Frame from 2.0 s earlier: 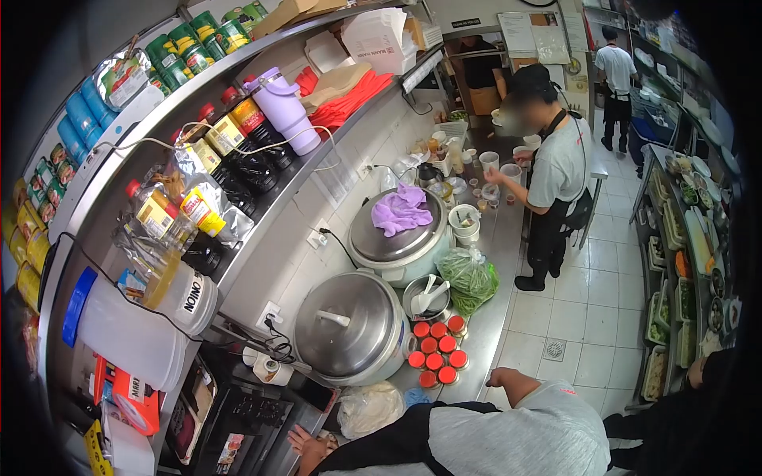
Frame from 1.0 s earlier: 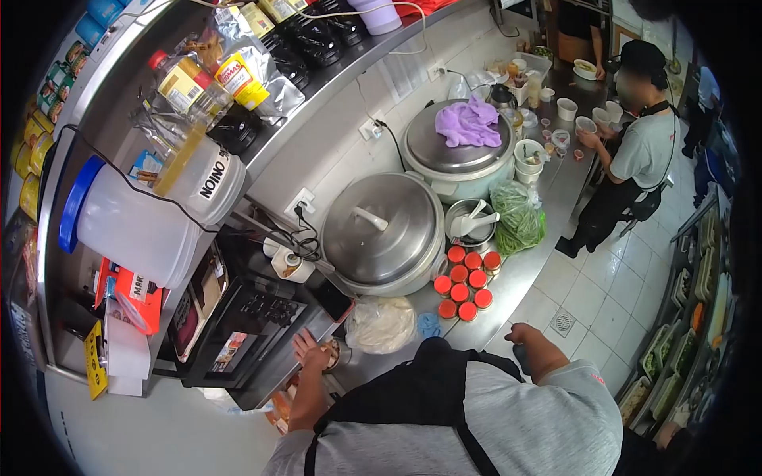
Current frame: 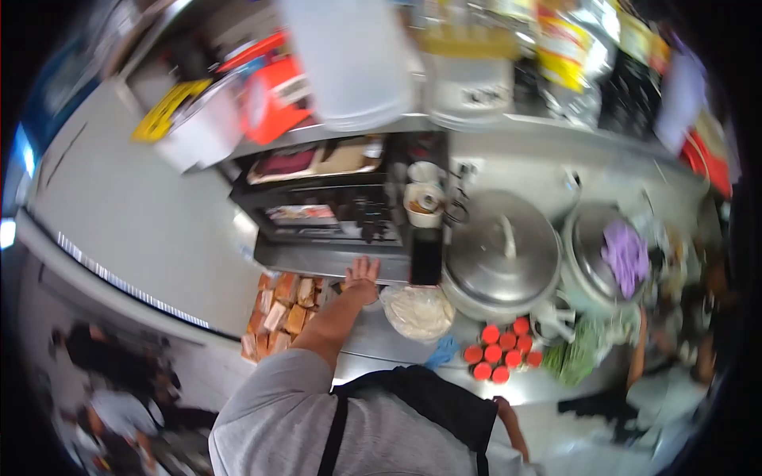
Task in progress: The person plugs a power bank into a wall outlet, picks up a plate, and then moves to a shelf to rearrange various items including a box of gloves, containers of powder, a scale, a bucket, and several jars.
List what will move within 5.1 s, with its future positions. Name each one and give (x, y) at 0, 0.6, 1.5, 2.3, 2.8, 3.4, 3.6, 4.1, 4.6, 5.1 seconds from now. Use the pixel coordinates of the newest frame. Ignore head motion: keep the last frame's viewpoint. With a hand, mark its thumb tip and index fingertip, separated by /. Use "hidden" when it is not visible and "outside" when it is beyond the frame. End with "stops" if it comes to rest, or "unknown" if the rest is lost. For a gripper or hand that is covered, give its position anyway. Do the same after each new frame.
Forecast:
yellow box of disposable gloves: (169, 111) (169, 111) (166, 111) (205, 146) (232, 139) (292, 155) (297, 160) (308, 164) (300, 178) (219, 126)
white plastic tub: (212, 121) (212, 121) (212, 121) (212, 121) (212, 119) (140, 101) (157, 103) (161, 103) (160, 102) (154, 150)
white container with green lid: (179, 149) (179, 149) (179, 149) (179, 149) (179, 149) (179, 149) (179, 149) (181, 141) (180, 140) (181, 190)
left hand: (374, 288)/(374, 259) (373, 291)/(371, 260) (156, 128)/(161, 131) (143, 176)/(161, 160) (221, 139)/(168, 144) (151, 113)/(106, 131) (166, 113)/(125, 121) (188, 128)/(146, 142) (186, 130)/(146, 141) (182, 193)/(138, 190)
right hand: (482, 400)/(491, 398) (446, 282)/(453, 256) (233, 217)/(226, 185) (204, 150)/(155, 129) (254, 159)/(218, 134) (330, 180)/(298, 146) (334, 188)/(307, 152) (349, 189)/(322, 156) (338, 201)/(319, 167) (250, 152)/(221, 121)

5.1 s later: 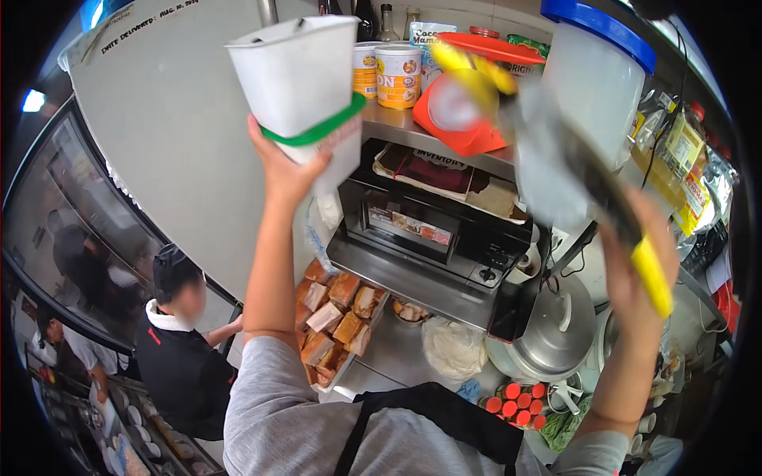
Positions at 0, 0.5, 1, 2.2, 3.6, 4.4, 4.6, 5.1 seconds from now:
yellow box of disposable gloves: (571, 161) (376, 174) (466, 307) (530, 280) stops
white plastic tub: (295, 77) (387, 239) hidden (503, 306) hidden hidden hidden hidden
white container with green lid: (324, 149) (410, 281) hidden (506, 315) stops
Lion custard powder can: (366, 71) (366, 71) (366, 71) (366, 71) (366, 71) (367, 67) (364, 67) (336, 71)
brown glass bottle: hidden hidden hidden hidden (334, 44) (345, 29) stops
left hand: (322, 153)/(252, 118) (397, 285)/(334, 236) (457, 344)/(459, 313) (469, 310)/(430, 299) (336, 60)/(318, 65) (375, 64)/(357, 44) (372, 66)/(352, 46) (348, 72)/(314, 55)
right hand: (605, 226)/(617, 184) (451, 224)/(439, 175) (530, 300)/(519, 290) (584, 229)/(584, 220) (585, 235)/(585, 234) (589, 249)/(590, 246) (589, 241)/(587, 239) (583, 253)/(585, 243)

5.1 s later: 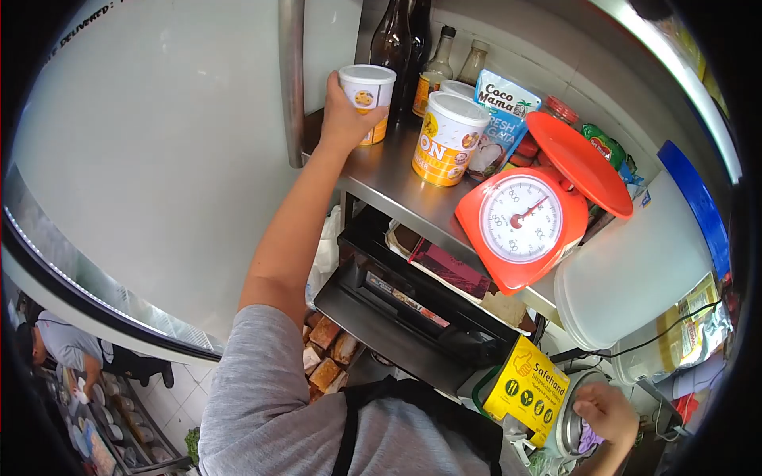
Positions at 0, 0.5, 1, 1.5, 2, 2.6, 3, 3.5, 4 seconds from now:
Lion custard powder can: (366, 104) (363, 105) (364, 104) (375, 118) (372, 118) (376, 117) (379, 106) stops
Lion custard powder can: (449, 139) (440, 136) (431, 60) (378, 38) (374, 46) (379, 46) (440, 49) stops
Lion custard powder can: (457, 89) (457, 89) (457, 89) (457, 89) (433, 115) (415, 104) stops
left hand: (382, 110)/(341, 73) (379, 118)/(339, 80) (380, 119)/(344, 80) (394, 75)/(347, 47) (391, 80)/(343, 49) (401, 91)/(340, 48) (401, 100)/(350, 59) (396, 104)/(349, 63) (396, 111)/(358, 77)
right hand: (578, 408)/(583, 392) (416, 127)/(443, 93) (408, 29)/(428, 18) (375, 0)/(394, 3) (438, 105)/(441, 88) (366, 38)/(390, 7) (425, 34)/(466, 20) (406, 37)/(481, 12) (493, 83)/(500, 69)

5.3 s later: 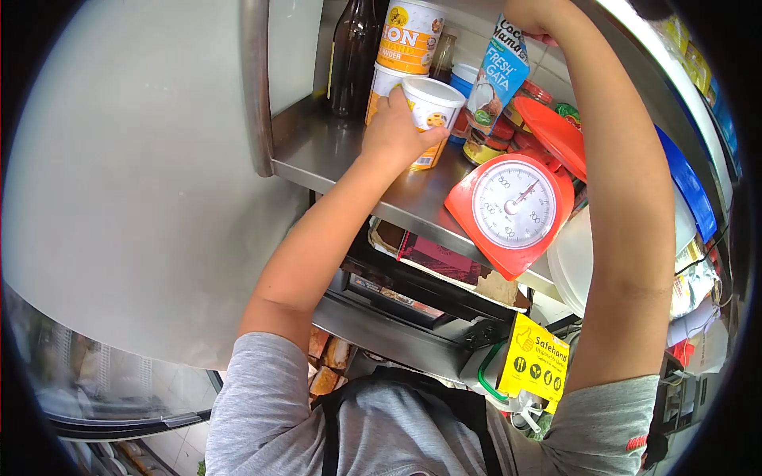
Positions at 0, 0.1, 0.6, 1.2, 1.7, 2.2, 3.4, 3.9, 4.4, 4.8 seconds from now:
Lion custard powder can: (426, 123) (427, 121) (400, 106) (500, 26) (491, 46) (505, 56) stops
blue Coco Mama pouch: (499, 75) (498, 84) (472, 123) (472, 123) (472, 123) (475, 105) (437, 95) stops
red kitchen scale: (516, 206) (516, 206) (516, 206) (516, 206) (516, 206) (516, 206) (517, 207) (343, 151) (327, 122) (324, 115)
left hand: (436, 132)/(401, 94) (438, 132)/(401, 92) (423, 126)/(378, 86) (514, 41)/(473, 4) (504, 52)/(479, 44) (476, 137)/(445, 96) (504, 196)/(485, 177) (321, 154)/(293, 132) (292, 129)/(275, 105) (473, 299)/(477, 288)
right hand: (510, 22)/(515, 30) (513, 32)/(518, 39) (508, 58)/(515, 62) (666, 198)/(667, 145) (654, 326)/(668, 276) (572, 303)/(585, 254) (522, 289)/(564, 225) (385, 206)/(417, 141) (424, 201)/(420, 151) (627, 379)/(627, 348)

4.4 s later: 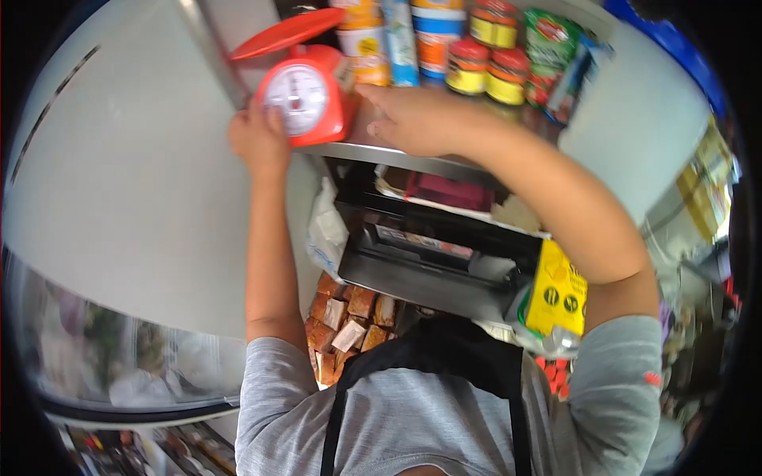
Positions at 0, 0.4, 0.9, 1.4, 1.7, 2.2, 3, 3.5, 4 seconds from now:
white container with green lid: (522, 309) (532, 321) (544, 333) hidden hidden hidden (533, 324) stops
translucent plastic bucket: (637, 131) (637, 131) (637, 131) (637, 131) (645, 142) (656, 197) (657, 442) (568, 381) (570, 378)
round blue lid: (673, 50) (673, 50) (673, 50) (673, 50) (684, 70) outside (684, 291) (663, 291) (633, 250)
left hand: (273, 110)/(253, 97) (457, 217)/(463, 207) (535, 255)/(548, 284) (620, 100)/(598, 15) (635, 48)/(631, 25) outside (704, 262)/(710, 249) (687, 277)/(693, 268) (674, 247)/(678, 228)
right hand: (373, 130)/(366, 90) (663, 306)/(658, 264) (600, 364)/(610, 318) (630, 313)/(673, 244) (620, 232)/(647, 195) (684, 242)/(711, 216) unknown

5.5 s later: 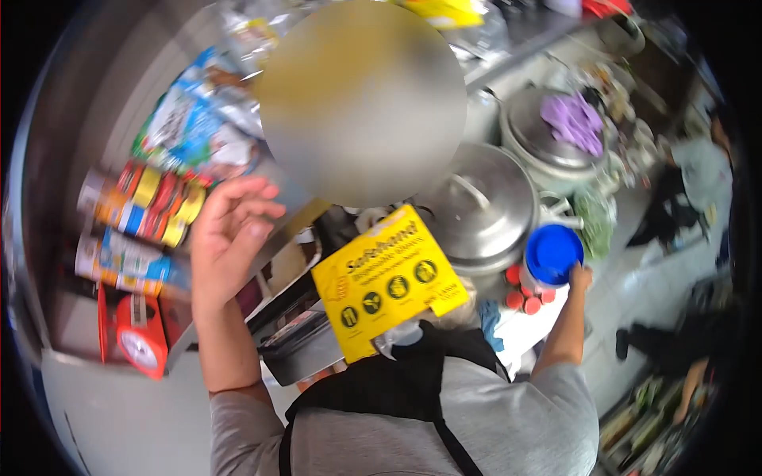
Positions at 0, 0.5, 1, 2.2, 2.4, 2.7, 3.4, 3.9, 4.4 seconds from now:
translucent plastic bucket: (542, 271) (529, 283) (529, 283) (529, 283) (529, 283) (529, 283) (529, 283) hidden hidden
clear container with gold lid: (351, 107) (351, 107) (329, 95) (478, 97) (253, 207) (165, 290) (143, 310) stops
left hand: (262, 224)/(258, 179) (208, 240)/(208, 224) (204, 261)/(203, 246) (186, 268)/(180, 247) (181, 361)/(149, 294) (197, 344)/(141, 324) (178, 328)/(148, 339) (187, 265)/(156, 259) (177, 248)/(143, 245)
right hand: (578, 259)/(587, 265) (511, 192)/(622, 96) (373, 163)/(294, 106) (559, 168)/(611, 66) (257, 230)/(257, 152) (200, 283)/(144, 285) (163, 276)/(146, 255) (119, 209)/(112, 176) (119, 233)/(111, 194)

